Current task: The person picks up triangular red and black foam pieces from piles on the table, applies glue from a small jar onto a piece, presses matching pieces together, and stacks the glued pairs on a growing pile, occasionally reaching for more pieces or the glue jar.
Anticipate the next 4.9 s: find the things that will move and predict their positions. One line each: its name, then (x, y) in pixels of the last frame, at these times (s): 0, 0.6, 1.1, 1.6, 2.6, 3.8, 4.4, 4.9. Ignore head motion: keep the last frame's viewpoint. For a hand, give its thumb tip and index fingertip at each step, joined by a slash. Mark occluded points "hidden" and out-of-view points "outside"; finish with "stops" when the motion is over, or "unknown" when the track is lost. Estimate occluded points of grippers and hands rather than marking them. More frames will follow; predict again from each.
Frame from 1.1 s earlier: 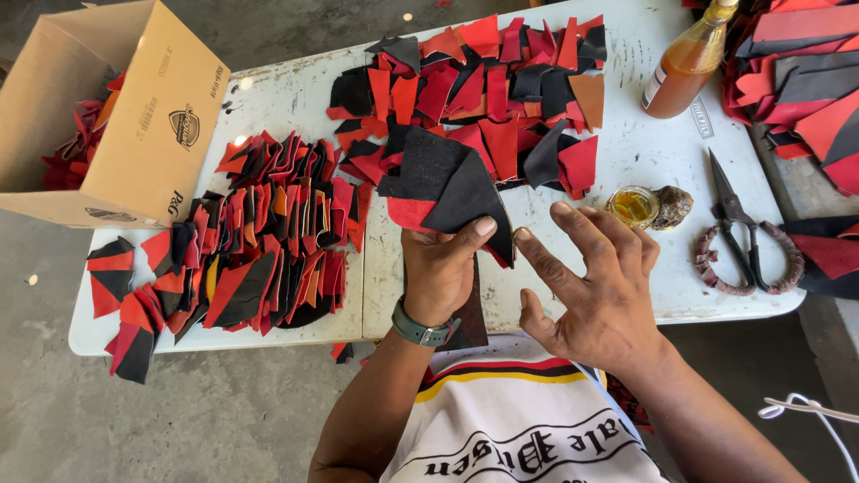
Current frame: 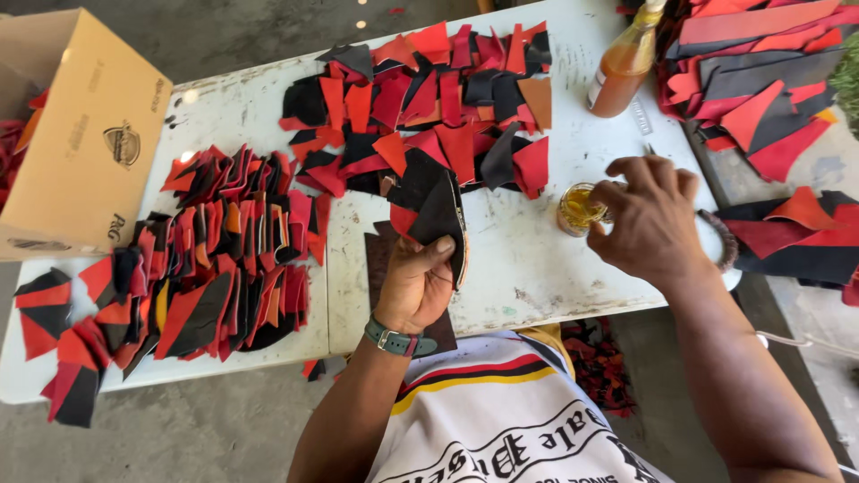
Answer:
black and red patchwork pieces: (429, 208) (456, 211) (459, 219) (446, 215) (415, 199) (436, 197) (445, 229) (395, 222)
left hand: (446, 246)/(440, 214) (468, 244)/(466, 216) (466, 256)/(467, 223) (460, 252)/(461, 215) (445, 221)/(431, 198) (453, 215)/(437, 185) (449, 248)/(456, 224) (406, 238)/(396, 206)
right hand: (596, 226)/(597, 200) (536, 313)/(521, 241) (514, 298)/(491, 249) (514, 320)/(495, 264) (479, 268)/(529, 199) (482, 259)/(546, 190) (489, 294)/(483, 228) (523, 245)/(526, 183)

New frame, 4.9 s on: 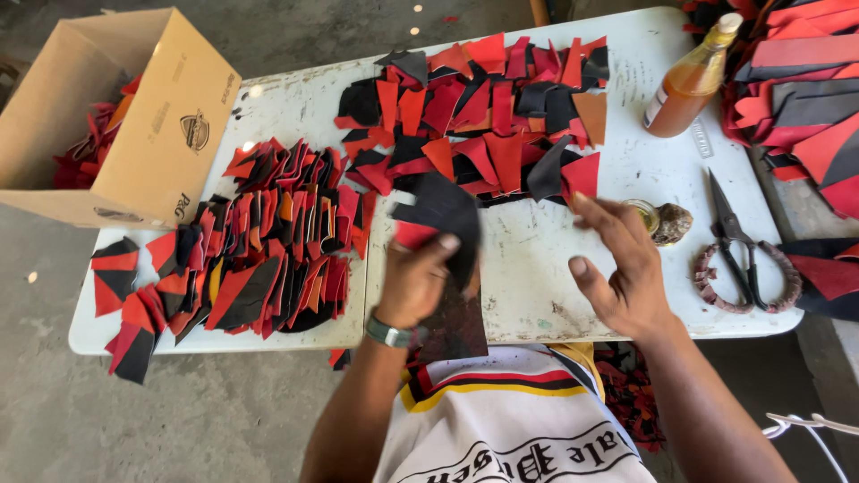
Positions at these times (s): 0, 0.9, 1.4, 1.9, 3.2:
black and red patchwork pieces: (440, 225) (399, 147) (401, 154) stops
left hand: (449, 242)/(442, 211) (407, 148)/(358, 115) (400, 131)/(360, 86) (212, 259)/(207, 253) (419, 267)/(424, 257)
right hand: (568, 260)/(577, 199) (553, 283)/(569, 239) (550, 282)/(566, 238) (548, 276)/(568, 233) (463, 267)/(476, 174)

